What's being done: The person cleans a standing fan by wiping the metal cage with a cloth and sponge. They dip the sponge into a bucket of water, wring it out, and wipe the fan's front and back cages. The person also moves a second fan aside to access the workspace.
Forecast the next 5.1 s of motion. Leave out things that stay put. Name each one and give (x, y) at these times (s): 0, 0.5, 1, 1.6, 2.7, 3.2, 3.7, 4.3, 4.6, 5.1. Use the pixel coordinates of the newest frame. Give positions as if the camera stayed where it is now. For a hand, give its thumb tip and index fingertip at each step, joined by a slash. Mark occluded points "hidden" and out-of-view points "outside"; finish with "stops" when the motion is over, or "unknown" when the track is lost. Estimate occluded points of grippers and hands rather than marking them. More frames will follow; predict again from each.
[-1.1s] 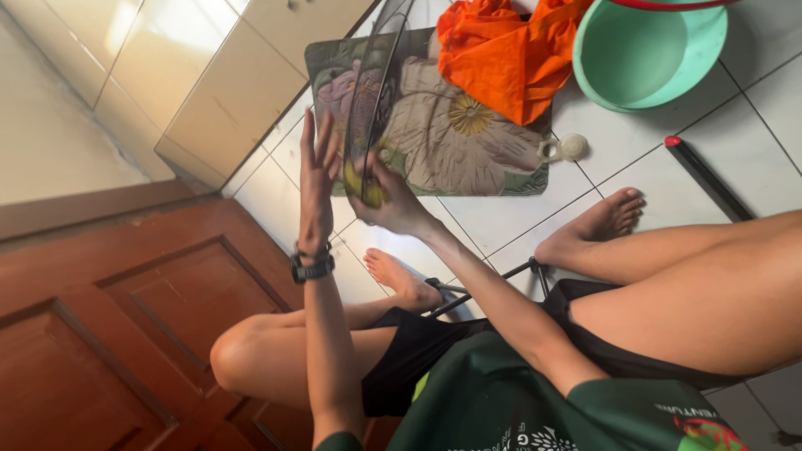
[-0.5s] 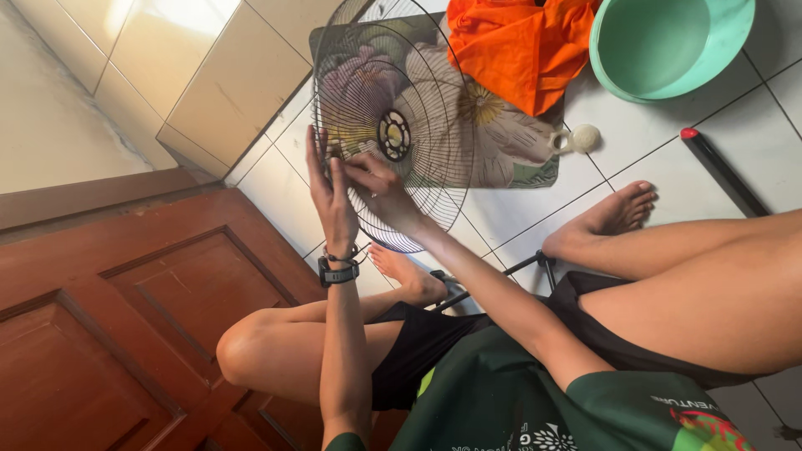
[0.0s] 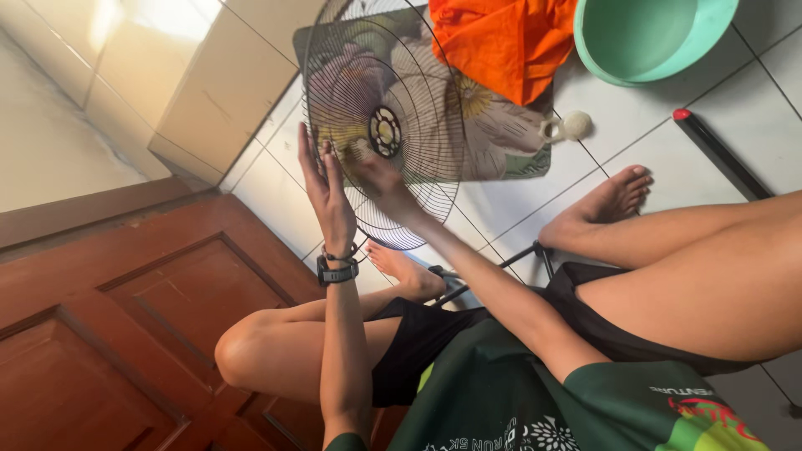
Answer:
black wire fan cage with open hub: (385, 127) (389, 124) (394, 118) (386, 96) (384, 115) (386, 104) (393, 100) (370, 130) (405, 146) (383, 137)
yellow sponge: (347, 147) (352, 181) (355, 128) (341, 140) (374, 130) (374, 92) (335, 96) (417, 165) (472, 90) (432, 117)
left hand: (332, 156)/(303, 126) (331, 156)/(304, 121) (342, 155)/(314, 122) (304, 183)/(306, 127) (329, 150)/(303, 124) (332, 149)/(309, 123) (333, 154)/(316, 123) (331, 144)/(322, 109) (369, 126)/(394, 106) (354, 107)/(292, 84)
right hand: (358, 186)/(349, 167) (344, 200)/(335, 179) (358, 149)/(353, 130) (329, 164)/(332, 124) (364, 137)/(366, 123) (365, 91)/(366, 88) (337, 108)/(345, 101) (419, 171)/(411, 161) (447, 100)/(456, 70) (433, 101)/(416, 81)

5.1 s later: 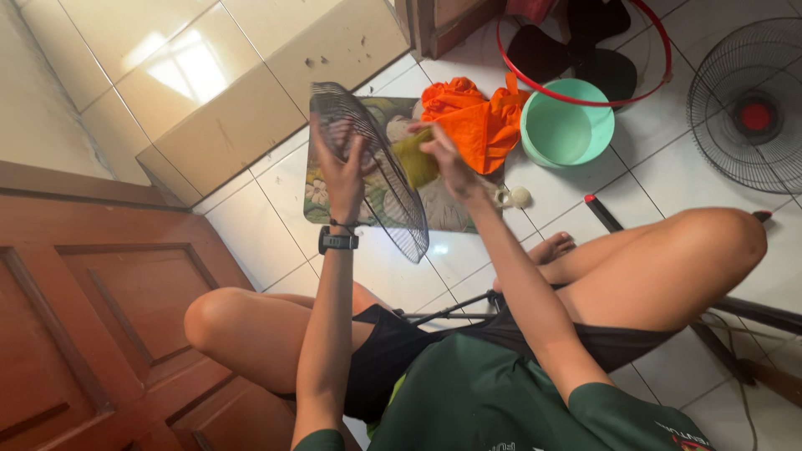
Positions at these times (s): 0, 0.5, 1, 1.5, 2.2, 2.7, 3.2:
black wire fan cage with open hub: (372, 169) (495, 104) (536, 70) (505, 105) (374, 144) (343, 156) (347, 161)
yellow sponge: (416, 158) (562, 139) (556, 135) (541, 142) (426, 166) (306, 191) (309, 173)
left hand: (357, 139)/(309, 113) (513, 101)/(518, 47) (562, 101)/(577, 53) (555, 119)/(570, 79) (349, 154)/(334, 130) (291, 182)/(281, 169) (289, 195)/(284, 182)
right hand: (419, 144)/(407, 131) (558, 136)/(567, 129) (556, 132)/(561, 128) (547, 126)/(541, 147) (375, 157)/(375, 127) (316, 217)/(309, 187) (315, 187)/(305, 163)

